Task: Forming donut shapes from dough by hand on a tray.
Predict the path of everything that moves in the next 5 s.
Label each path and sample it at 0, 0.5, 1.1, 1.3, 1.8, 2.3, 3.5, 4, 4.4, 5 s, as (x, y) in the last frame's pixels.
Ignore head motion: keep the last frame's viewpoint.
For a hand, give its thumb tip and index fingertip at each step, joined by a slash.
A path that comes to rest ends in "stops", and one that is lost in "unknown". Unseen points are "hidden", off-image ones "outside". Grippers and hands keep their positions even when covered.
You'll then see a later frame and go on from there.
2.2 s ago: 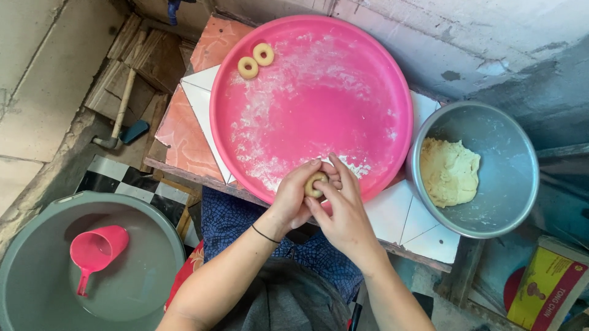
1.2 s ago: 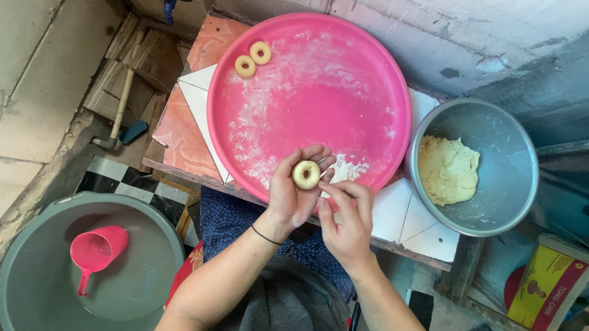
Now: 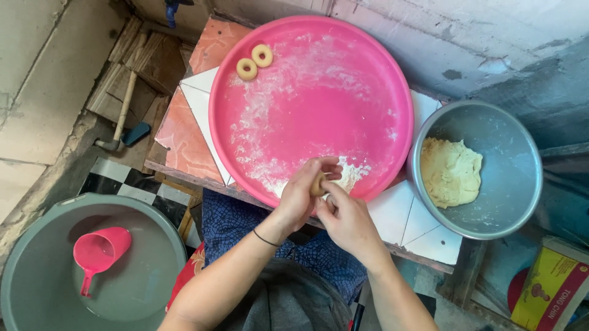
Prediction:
small dough ring: (318, 185) (311, 183) (306, 178) (310, 180) (310, 179) (312, 178) (324, 182) (325, 184) (321, 184) (303, 183)
left hand: (316, 159)/(335, 160) (310, 159)/(325, 164) (302, 155)/(314, 167) (306, 156)/(325, 166) (308, 157)/(325, 167) (309, 155)/(323, 168) (320, 176)/(323, 179) (314, 173)/(327, 182) (311, 167)/(325, 178) (295, 153)/(321, 161)
right hand: (318, 204)/(318, 185) (313, 203)/(312, 189) (305, 196)/(304, 182) (302, 198)/(307, 182) (303, 199)/(305, 184) (307, 195)/(310, 181) (333, 179)/(331, 167) (333, 181)/(328, 167) (329, 181)/(326, 168) (299, 197)/(302, 184)

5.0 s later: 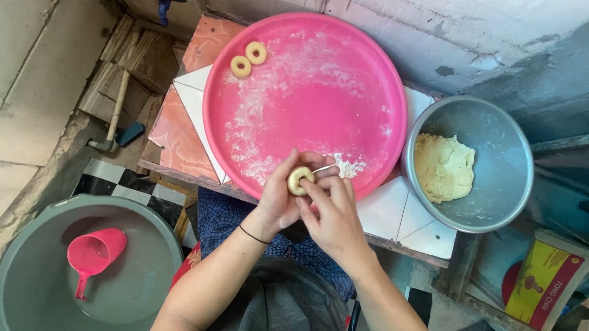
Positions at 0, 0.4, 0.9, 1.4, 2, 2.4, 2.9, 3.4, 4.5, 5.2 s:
small dough ring: (300, 181) (299, 180) (311, 170) (301, 178) (302, 181) (301, 183) (303, 176) (306, 178) (318, 178) (316, 173)
left hand: (292, 151)/(318, 159) (295, 156)/(310, 167) (295, 154)/(316, 155) (292, 153)/(316, 154) (296, 155)/(321, 154) (296, 158)/(319, 157) (296, 153)/(319, 159) (302, 154)/(319, 164) (322, 182)/(320, 160) (308, 161)/(319, 149)
right hand: (296, 195)/(299, 182) (299, 201)/(298, 183) (303, 185)/(316, 161) (318, 182)/(315, 169) (315, 182)/(312, 165) (329, 172)/(331, 170) (300, 193)/(299, 179) (303, 202)/(298, 180) (325, 178)/(322, 161) (320, 180)/(322, 158)

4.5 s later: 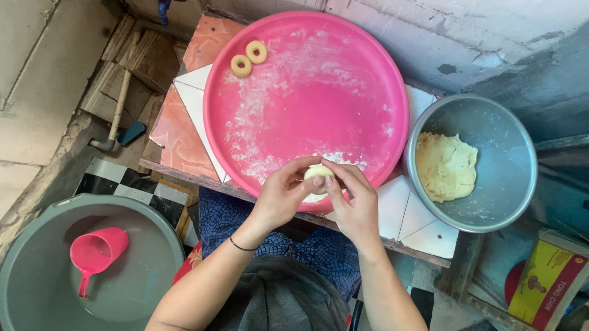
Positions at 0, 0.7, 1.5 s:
small dough ring: (318, 177) (317, 172) (302, 177)
left hand: (323, 182)/(320, 159) (309, 161)/(320, 148) (298, 154)/(323, 152)
right hand: (325, 178)/(323, 161) (321, 180)/(323, 158) (303, 200)/(304, 177)

